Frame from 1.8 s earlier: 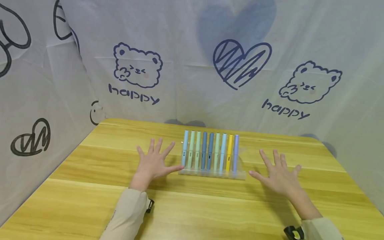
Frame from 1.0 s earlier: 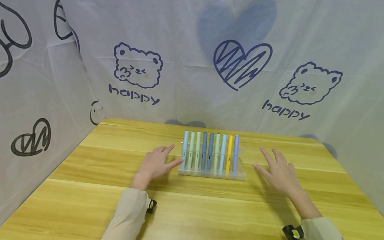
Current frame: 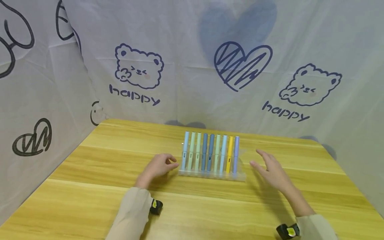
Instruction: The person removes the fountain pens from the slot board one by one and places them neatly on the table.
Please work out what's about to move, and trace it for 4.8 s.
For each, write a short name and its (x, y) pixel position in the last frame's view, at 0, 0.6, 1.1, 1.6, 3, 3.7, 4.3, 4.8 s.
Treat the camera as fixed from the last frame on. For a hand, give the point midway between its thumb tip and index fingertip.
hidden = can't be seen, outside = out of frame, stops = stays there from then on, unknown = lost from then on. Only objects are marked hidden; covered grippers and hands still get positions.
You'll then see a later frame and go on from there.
right hand: (249, 153) (248, 154) (247, 155) (247, 156) (236, 148) (235, 147) (236, 146) (240, 142)

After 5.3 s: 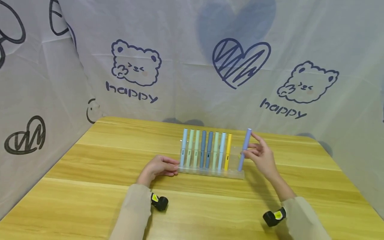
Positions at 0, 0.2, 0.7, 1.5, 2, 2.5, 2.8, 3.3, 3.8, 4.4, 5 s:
purple fountain pen: (245, 149) (249, 151) (254, 154) (251, 160) (247, 164) (246, 165) (245, 166) (244, 166) (246, 165) (245, 172) (245, 172)
right hand: (243, 141) (247, 141) (251, 145) (249, 152) (245, 155) (243, 156) (242, 158) (241, 160) (242, 160) (247, 157) (241, 153)

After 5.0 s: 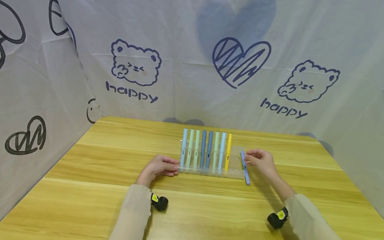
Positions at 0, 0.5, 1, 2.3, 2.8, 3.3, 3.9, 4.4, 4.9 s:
yellow fountain pen: (228, 153) (228, 153) (228, 153) (228, 153) (229, 152) (231, 149) (235, 148) (239, 151) (246, 153)
right hand: (242, 153) (235, 151) (232, 150) (224, 151) (225, 151) (227, 148) (231, 145) (235, 148) (243, 150)

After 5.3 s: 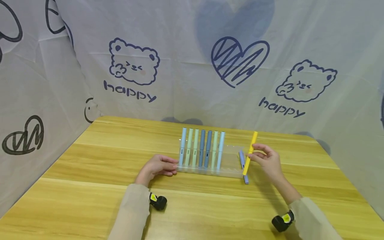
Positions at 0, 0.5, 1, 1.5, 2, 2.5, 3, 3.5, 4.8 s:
yellow fountain pen: (250, 153) (253, 156) (253, 163) (250, 165) (248, 165) (248, 166) (248, 166) (248, 161) (248, 161)
right hand: (246, 149) (249, 150) (249, 156) (246, 158) (244, 158) (244, 159) (244, 159) (248, 158) (237, 148)

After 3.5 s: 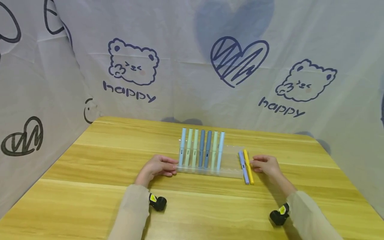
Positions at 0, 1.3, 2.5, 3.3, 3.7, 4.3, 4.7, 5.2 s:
light blue fountain pen: (220, 151) (220, 151) (220, 151) (220, 152) (220, 151) (220, 150) (224, 146) (229, 147)
right hand: (248, 158) (236, 148) (221, 150) (216, 150) (216, 149) (217, 147) (220, 143) (225, 143)

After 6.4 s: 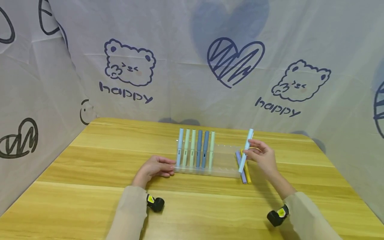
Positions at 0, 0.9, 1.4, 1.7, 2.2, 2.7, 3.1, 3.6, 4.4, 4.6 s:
light blue fountain pen: (246, 151) (253, 156) (253, 160) (253, 162) (252, 165) (250, 167) stops
right hand: (243, 145) (248, 148) (249, 152) (248, 154) (246, 157) (247, 158) (247, 158) (249, 154) (244, 148) (241, 147)

